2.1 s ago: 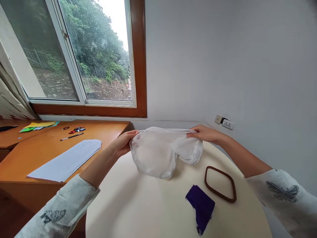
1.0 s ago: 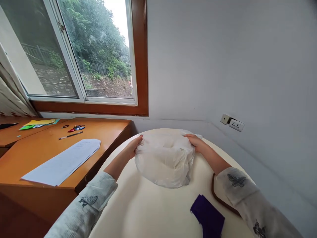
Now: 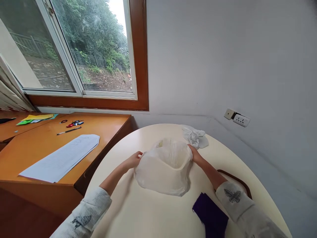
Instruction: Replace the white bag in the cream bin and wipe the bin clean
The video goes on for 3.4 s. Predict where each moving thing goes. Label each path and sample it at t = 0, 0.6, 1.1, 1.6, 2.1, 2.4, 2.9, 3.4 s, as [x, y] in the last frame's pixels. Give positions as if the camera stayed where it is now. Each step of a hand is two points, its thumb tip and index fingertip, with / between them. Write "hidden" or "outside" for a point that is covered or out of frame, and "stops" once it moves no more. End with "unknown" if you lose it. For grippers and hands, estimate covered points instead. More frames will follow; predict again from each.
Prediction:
translucent white bin bag: [163, 167] [172, 169] [172, 172] [168, 168] [169, 172] [171, 175] [169, 184] [167, 186]
left hand: [148, 158]/[146, 155] [163, 179]/[166, 159] [165, 192]/[171, 178] [164, 197]/[169, 187] [155, 165]/[157, 160] [168, 171]/[172, 169] [159, 163]/[159, 153] [160, 158]/[157, 166]
right hand: [184, 147]/[184, 144] [183, 179]/[184, 160] [191, 183]/[182, 178] [188, 190]/[183, 192] [195, 174]/[192, 174] [184, 173]/[178, 165] [186, 187]/[181, 191] [193, 192]/[185, 191]

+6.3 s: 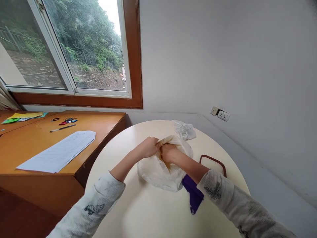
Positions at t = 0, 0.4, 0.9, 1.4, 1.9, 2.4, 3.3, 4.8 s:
left hand: [159, 143]/[157, 150] [161, 143]/[158, 151] [160, 143]/[158, 149] [156, 143]/[153, 146] [157, 154]/[144, 132] [164, 170]/[144, 141] [168, 167]/[161, 162] [155, 129]/[157, 128]
right hand: [161, 159]/[158, 152] [163, 170]/[158, 157] [166, 171]/[163, 167] [164, 151]/[161, 152] [182, 159]/[181, 133] [169, 166]/[167, 147] [182, 141]/[174, 138] [176, 158]/[180, 139]

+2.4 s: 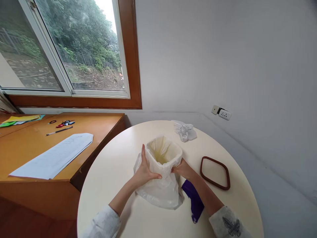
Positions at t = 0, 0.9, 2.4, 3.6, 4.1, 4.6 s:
translucent white bin bag: [160, 173] [161, 172] [158, 174] [160, 166] [159, 171] [159, 171]
brown bin rim ring: [215, 173] [215, 173] [215, 173] [215, 172] [212, 152] [167, 137]
left hand: [163, 175]/[142, 145] [166, 174]/[159, 168] [153, 132]/[155, 130] [154, 172]/[141, 147] [135, 154]/[135, 149] [153, 160]/[149, 138]
right hand: [168, 172]/[166, 150] [182, 144]/[174, 140] [175, 162]/[179, 142] [220, 186]/[218, 180] [221, 167]/[217, 164] [182, 149]/[176, 148]

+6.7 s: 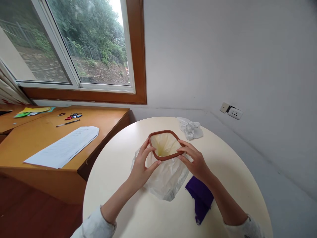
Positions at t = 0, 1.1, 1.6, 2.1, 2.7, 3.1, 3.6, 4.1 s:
translucent white bin bag: [164, 171] [164, 171] [164, 171] [164, 171] [163, 169] [175, 152] [222, 141] [217, 158]
small cream bin: [165, 163] [165, 163] [165, 163] [165, 163] [165, 161] [178, 148] [228, 138] [221, 155]
brown bin rim ring: [166, 145] [166, 143] [166, 144] [166, 144] [166, 144] [185, 129] [238, 122] [231, 141]
left hand: [159, 160]/[157, 150] [160, 155]/[158, 151] [160, 156]/[158, 150] [160, 156]/[158, 150] [153, 157]/[150, 146] [156, 159]/[154, 147] [158, 160]/[156, 149] [159, 161]/[157, 150]
right hand: [180, 155]/[176, 152] [179, 140]/[174, 132] [179, 141]/[173, 133] [180, 141]/[174, 134] [172, 156]/[170, 154] [192, 141]/[189, 138] [247, 136]/[242, 132] [241, 154]/[236, 151]

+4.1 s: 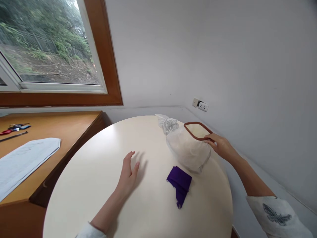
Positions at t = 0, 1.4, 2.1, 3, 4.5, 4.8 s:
purple cloth: [180, 183] [195, 184] [210, 179] [217, 183] stops
left hand: [138, 162]/[135, 152] [140, 167]/[141, 169] [138, 167]/[140, 168] [135, 168]/[138, 169] [138, 176]/[138, 161] unknown
right hand: [207, 140]/[204, 139] [203, 196]/[193, 196] [214, 187]/[211, 191] [198, 177]/[196, 178] unknown

